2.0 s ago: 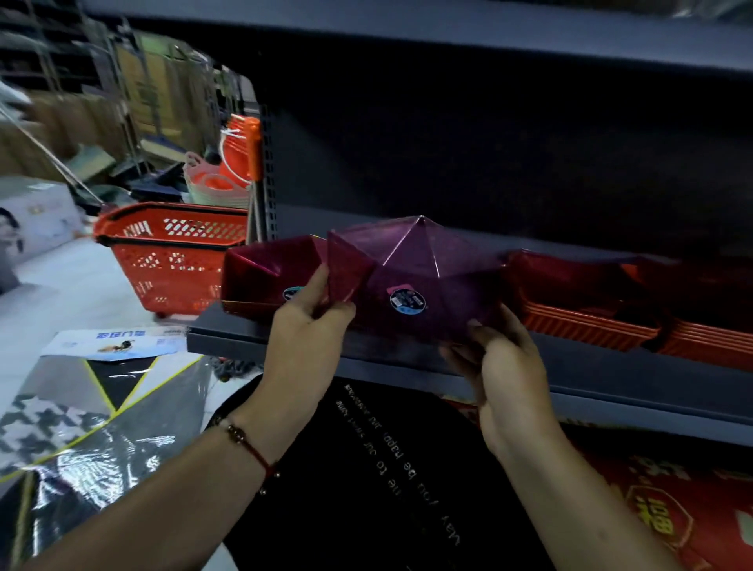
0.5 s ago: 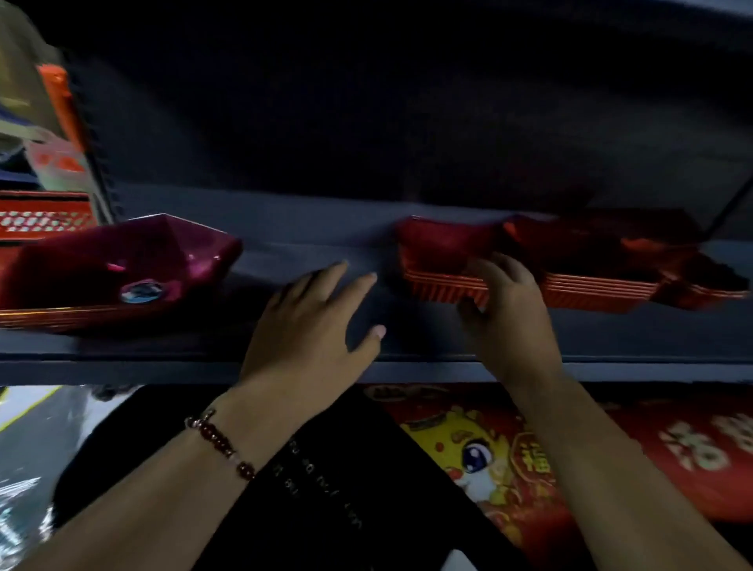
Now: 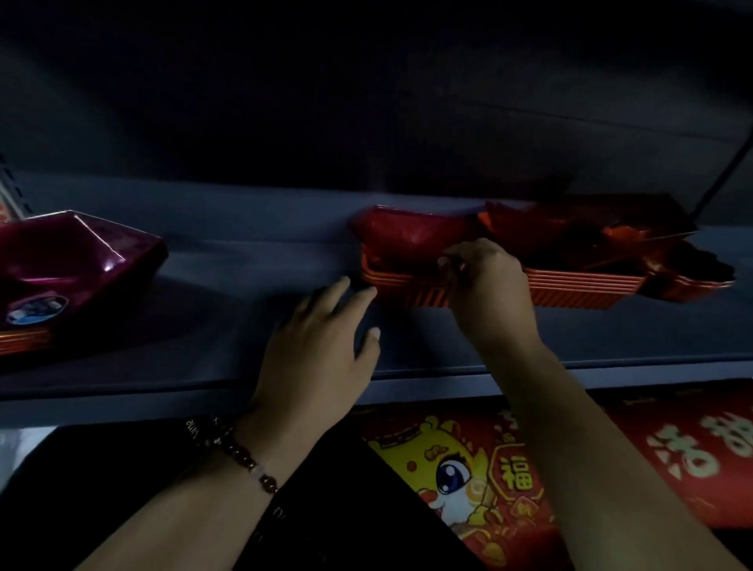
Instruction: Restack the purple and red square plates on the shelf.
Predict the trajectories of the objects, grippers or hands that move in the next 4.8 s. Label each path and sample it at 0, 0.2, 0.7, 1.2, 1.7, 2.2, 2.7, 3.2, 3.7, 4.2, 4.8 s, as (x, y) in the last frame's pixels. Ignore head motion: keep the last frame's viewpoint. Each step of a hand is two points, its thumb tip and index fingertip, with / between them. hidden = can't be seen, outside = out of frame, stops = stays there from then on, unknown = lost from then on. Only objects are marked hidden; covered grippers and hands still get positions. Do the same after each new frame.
purple translucent faceted plate: (421, 239) (417, 244) (357, 208) (154, 283) outside (2, 278) (17, 280) stops
purple translucent faceted plate: hidden hidden hidden (426, 249) (426, 249) (426, 249) (426, 249) (426, 249) (422, 249) (385, 248) (283, 249)
left hand: (378, 326)/(372, 279) (372, 322)/(369, 275) (235, 266)/(259, 262) outside outside outside outside (322, 385)/(323, 319) (349, 362)/(351, 316) (292, 283)/(298, 286) (146, 309)/(160, 301)
right hand: (448, 258)/(440, 258) (455, 251)/(445, 241) (421, 267)/(417, 250) (202, 328)/(245, 250) outside (21, 315)/(92, 254) (114, 341)/(132, 286) (431, 327)/(433, 283) (442, 285)/(447, 270) (455, 273)/(446, 261) (339, 331)/(351, 287)

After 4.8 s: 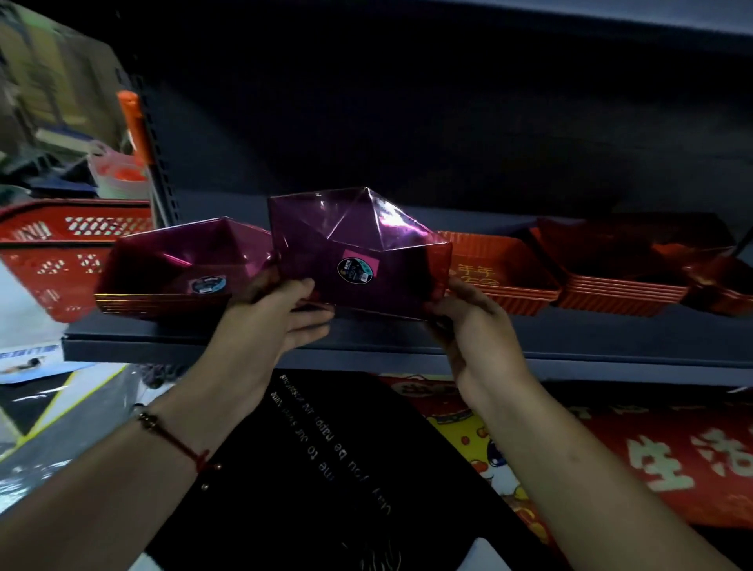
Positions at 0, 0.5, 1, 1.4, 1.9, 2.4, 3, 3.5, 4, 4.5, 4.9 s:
purple translucent faceted plate: (359, 253) (242, 241) (247, 260) (252, 263) (211, 258) stops
dark red translucent faceted plate: (653, 244) (653, 244) (653, 244) (653, 244) (653, 244) (653, 244) (644, 245) (670, 242) (465, 308) (359, 300) (283, 279)
left hand: (310, 280)/(311, 277) (66, 233)/(131, 274) (102, 274)/(106, 258) (113, 286)/(106, 267) (339, 350)/(327, 310) (634, 301)/(622, 261) (592, 282)/(591, 253) (564, 280)/(553, 269) (413, 335)/(429, 348) (286, 317)/(294, 299) (217, 321)/(203, 266)
right hand: (428, 304)/(437, 275) (258, 278)/(253, 256) (223, 282)/(243, 246) (225, 288)/(246, 256) (413, 361)/(412, 313) (669, 294)/(686, 249) (682, 254)/(674, 241) outside/(744, 273) (584, 345)/(576, 298) (430, 358)/(423, 328) (346, 341)/(367, 293)

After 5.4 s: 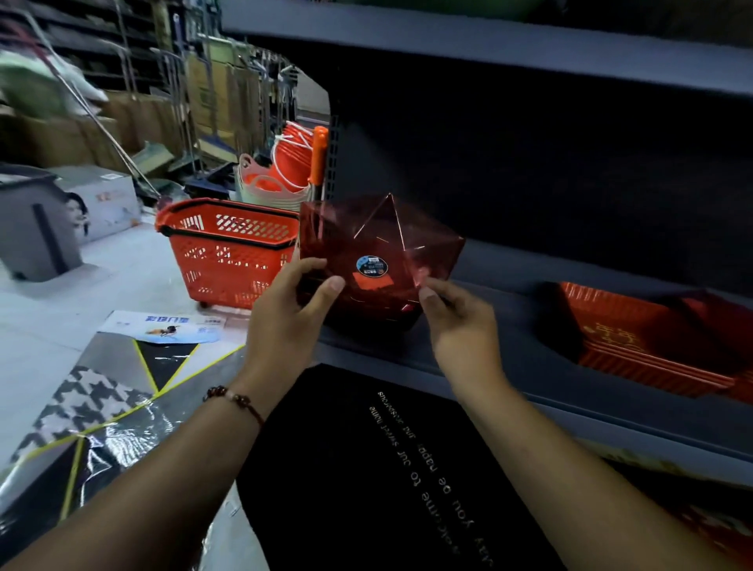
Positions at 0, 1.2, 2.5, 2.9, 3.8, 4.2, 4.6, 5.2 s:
dark red translucent faceted plate: (376, 257) (317, 264) (317, 264) (317, 264) (317, 264) hidden hidden hidden
purple translucent faceted plate: (720, 324) (720, 324) (659, 378) (616, 376) (431, 263) (364, 267) (371, 276) (338, 268)
left hand: (338, 279)/(328, 263) (695, 414)/(666, 366) (675, 385)/(672, 405) (624, 425)/(619, 402) (391, 272)/(396, 281) (309, 257)/(307, 272) (317, 278)/(303, 267) (571, 401)/(557, 360)
right hand: (423, 287)/(414, 280) (743, 437)/(725, 399) outside outside (509, 319)/(509, 297) (412, 263)/(404, 271) (395, 293)/(401, 294) (610, 428)/(601, 380)

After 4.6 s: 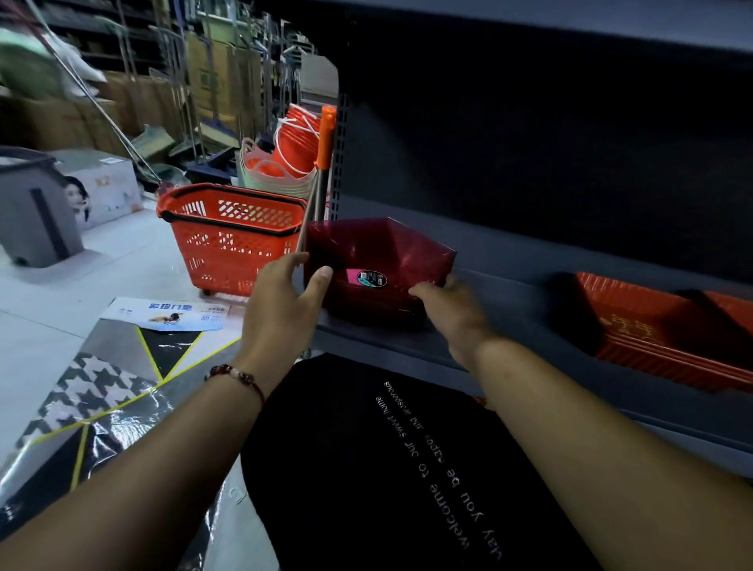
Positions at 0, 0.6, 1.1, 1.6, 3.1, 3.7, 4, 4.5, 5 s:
red ribbed square plate with gold characters: (735, 318) (735, 318) (735, 318) outside (686, 338) (633, 330) (642, 335) (675, 340) (675, 340)
left hand: (328, 266)/(312, 254) (598, 398)/(581, 354) (731, 406)/(730, 367) (699, 402)/(704, 370) (721, 366)/(708, 358) (631, 347)/(616, 336) (634, 369)/(605, 342) (750, 426)/(742, 388) outside/(752, 411)
right hand: (409, 283)/(414, 284) (636, 426)/(626, 376) outside outside outside (714, 393)/(733, 355) (715, 403)/(737, 355) outside outside

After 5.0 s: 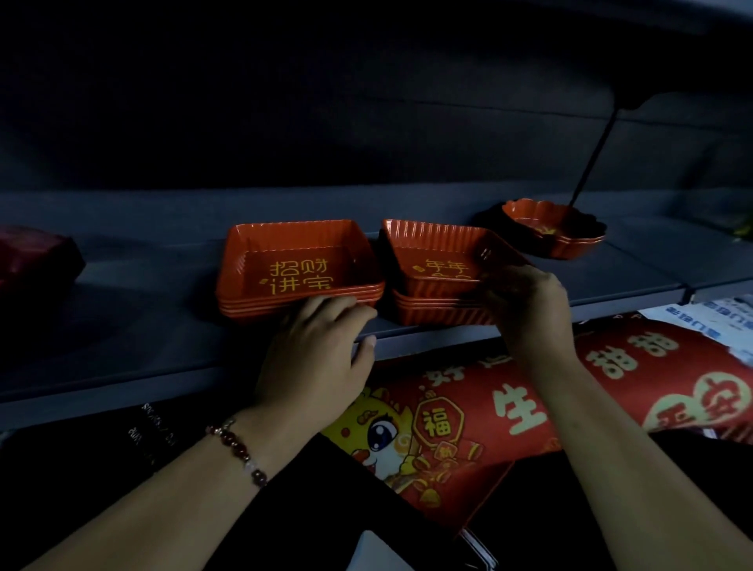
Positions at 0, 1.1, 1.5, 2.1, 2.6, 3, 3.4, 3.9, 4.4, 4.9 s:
red ribbed square plate with gold characters: (449, 261) (306, 258) (257, 241) (271, 255) (288, 263) (288, 263) (288, 263) (288, 263) (288, 263) hidden
red ribbed square plate with gold characters: hidden (454, 270) (454, 270) (454, 270) (454, 270) (450, 274) (450, 260) (412, 250) (353, 251) (314, 256)
left hand: (372, 334)/(373, 305) (259, 279)/(255, 261) (196, 225)/(226, 235) (232, 264)/(251, 266) (257, 284)/(248, 255) (371, 334)/(375, 303) (385, 346)/(387, 321) (376, 286)/(373, 260) (306, 296)/(289, 255) (275, 285)/(266, 259)
right hand: (481, 293)/(477, 282) (431, 259)/(446, 232) (392, 237)/(378, 230) (356, 257)/(363, 262) (380, 289)/(386, 263) (501, 322)/(477, 305) (485, 303)/(485, 297) (462, 308)/(448, 277) (402, 292)/(457, 217) (396, 274)/(408, 246)

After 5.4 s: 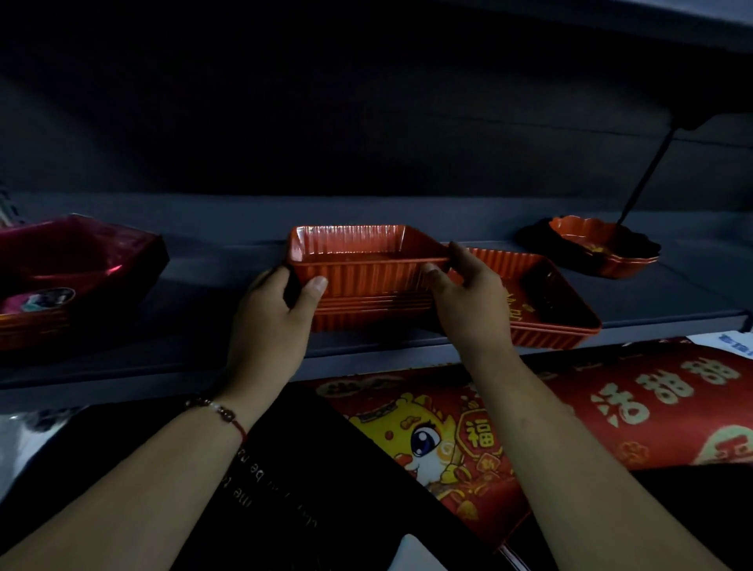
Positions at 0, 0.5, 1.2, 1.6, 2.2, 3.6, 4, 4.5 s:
red ribbed square plate with gold characters: (527, 299) (527, 299) (509, 297) (528, 291) (541, 287) (367, 263) (345, 255) (352, 260)
left hand: (321, 272)/(318, 286) (319, 285)/(294, 259) (440, 348)/(442, 310) (452, 358)/(451, 325) (447, 361)/(447, 332) (319, 265)/(296, 227) (310, 268)/(300, 238) (318, 292)/(304, 255)
right hand: (428, 264)/(450, 236) (404, 290)/(426, 255) (552, 340)/(543, 318) (570, 326)/(568, 329) (585, 307)/(586, 289) (448, 268)/(439, 257) (401, 270)/(439, 241) (402, 291)/(429, 261)

